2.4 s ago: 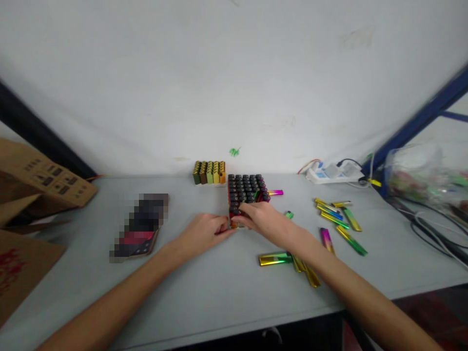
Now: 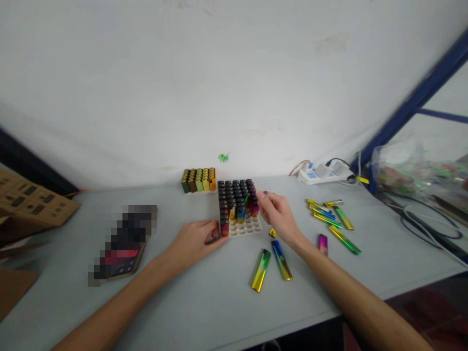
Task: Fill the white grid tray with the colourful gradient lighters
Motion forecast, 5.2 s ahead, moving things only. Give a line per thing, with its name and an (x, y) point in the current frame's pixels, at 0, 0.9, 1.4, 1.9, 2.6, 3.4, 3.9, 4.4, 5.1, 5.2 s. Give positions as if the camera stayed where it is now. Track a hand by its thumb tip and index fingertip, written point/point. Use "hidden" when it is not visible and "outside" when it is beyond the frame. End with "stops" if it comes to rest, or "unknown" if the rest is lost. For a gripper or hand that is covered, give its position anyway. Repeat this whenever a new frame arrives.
silver-gold gradient lighter: (265, 197) (266, 203) (239, 207) (234, 214) stops
blue-gold gradient lighter: (282, 260) (282, 260) (282, 260) (282, 260) (282, 260) (281, 230) (252, 207) (263, 220) (255, 206) (246, 212)
right hand: (256, 192)/(263, 211) (262, 192)/(256, 198) (240, 202)/(238, 200) (233, 220)/(232, 214) (249, 199)/(245, 195) (279, 238)/(278, 235) (246, 211)/(248, 212) (249, 217)/(258, 231) (252, 207)/(250, 204) (249, 213)/(246, 208)

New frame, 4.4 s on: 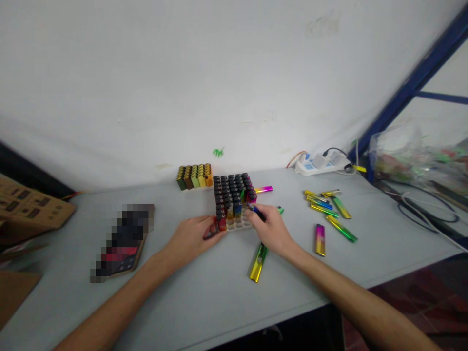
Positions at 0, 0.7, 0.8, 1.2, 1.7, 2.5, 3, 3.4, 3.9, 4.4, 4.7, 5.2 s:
blue-gold gradient lighter: (258, 213) (249, 199) (241, 206) (242, 211) (238, 212) stops
pink-gold gradient lighter: (320, 240) (320, 240) (320, 240) (320, 240) (320, 240) (295, 213) (267, 199) (267, 206) (271, 206) (260, 195) (258, 201) (255, 205)
right hand: (245, 210)/(255, 223) (247, 201)/(245, 197) (245, 206)/(242, 201) (242, 215)/(239, 213) (258, 210)/(253, 203) (291, 217)/(289, 218) (253, 193)/(266, 210) (256, 203)/(265, 215) (260, 203)/(270, 215) (260, 200)/(259, 199) (260, 203)/(262, 206) (254, 210)/(258, 206)

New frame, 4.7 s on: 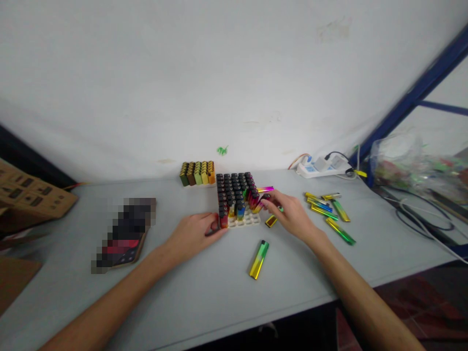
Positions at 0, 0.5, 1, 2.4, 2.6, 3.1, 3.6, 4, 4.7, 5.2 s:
green-gold gradient lighter: (271, 220) (271, 220) (271, 220) (283, 201) (282, 202) (269, 204) (251, 194) (249, 191) (248, 195) (248, 198)
right hand: (262, 203)/(263, 206) (255, 210)/(259, 206) (285, 213)/(277, 204) (270, 196)/(281, 213) (270, 199)/(280, 213) (263, 207)/(261, 211) (249, 193)/(251, 191) (247, 192)/(247, 189) unknown

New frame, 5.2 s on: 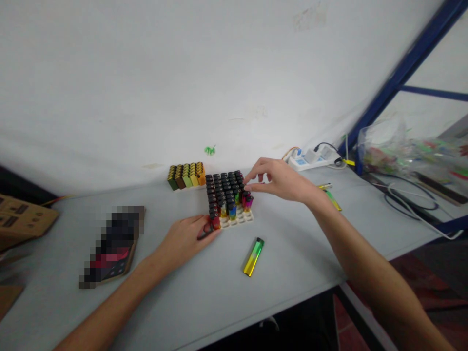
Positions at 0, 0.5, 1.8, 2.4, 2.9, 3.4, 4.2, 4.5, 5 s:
green-gold gradient lighter: (254, 256) (257, 252) (272, 200) (253, 198) (240, 201) stops
green-gold gradient lighter: (316, 205) (316, 205) (316, 205) (316, 205) (316, 205) (316, 205) (313, 203) (290, 197) (260, 198)
blue-gold gradient lighter: (312, 198) (312, 198) (312, 198) (312, 198) (312, 198) (312, 198) (312, 198) (291, 192) (280, 201)
right hand: (247, 192)/(244, 189) (265, 254)/(262, 248) (261, 198)/(271, 213) (246, 201)/(248, 200) (236, 207)/(235, 201) (237, 207)/(236, 199) (313, 205)/(312, 185) (285, 199)/(280, 183) (256, 204)/(249, 188)

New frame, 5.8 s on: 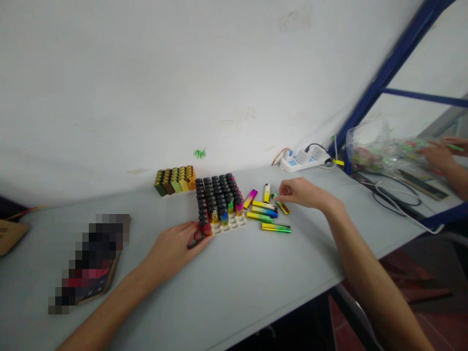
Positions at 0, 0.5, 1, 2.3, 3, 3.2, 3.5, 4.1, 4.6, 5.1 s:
pink-gold gradient lighter: (249, 199) (249, 199) (249, 199) (249, 199) (249, 199) (249, 199) (249, 199) (256, 187) (257, 197) (258, 197)
green-gold gradient lighter: (281, 205) (265, 192) (269, 194) (247, 202) (233, 210) stops
right hand: (273, 200)/(280, 198) (273, 193)/(271, 189) (256, 194)/(268, 210) (241, 208)/(239, 203) (231, 212)/(225, 204) (244, 198)/(237, 186) (259, 195)/(252, 189) (256, 193)/(258, 188) (257, 189)/(251, 193) (248, 198)/(261, 210)

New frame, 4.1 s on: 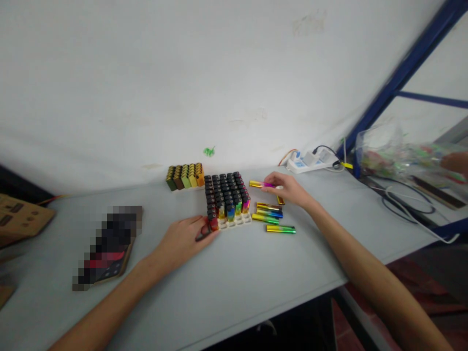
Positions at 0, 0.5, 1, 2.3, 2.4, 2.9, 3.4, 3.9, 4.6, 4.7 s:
pink-gold gradient lighter: (263, 185) (264, 194) (265, 195) (251, 208) (250, 209) stops
silver-gold gradient lighter: (269, 207) (269, 207) (269, 207) hidden hidden hidden (267, 207) (266, 191) (262, 200) (263, 202)
right hand: (263, 191)/(264, 187) (265, 187)/(258, 190) (255, 195)/(267, 208) (255, 212)/(251, 210) (254, 214)/(249, 211) (248, 216)/(252, 213) (268, 208)/(269, 208) (267, 192)/(266, 191) (260, 191)/(264, 212) (260, 190)/(268, 212)

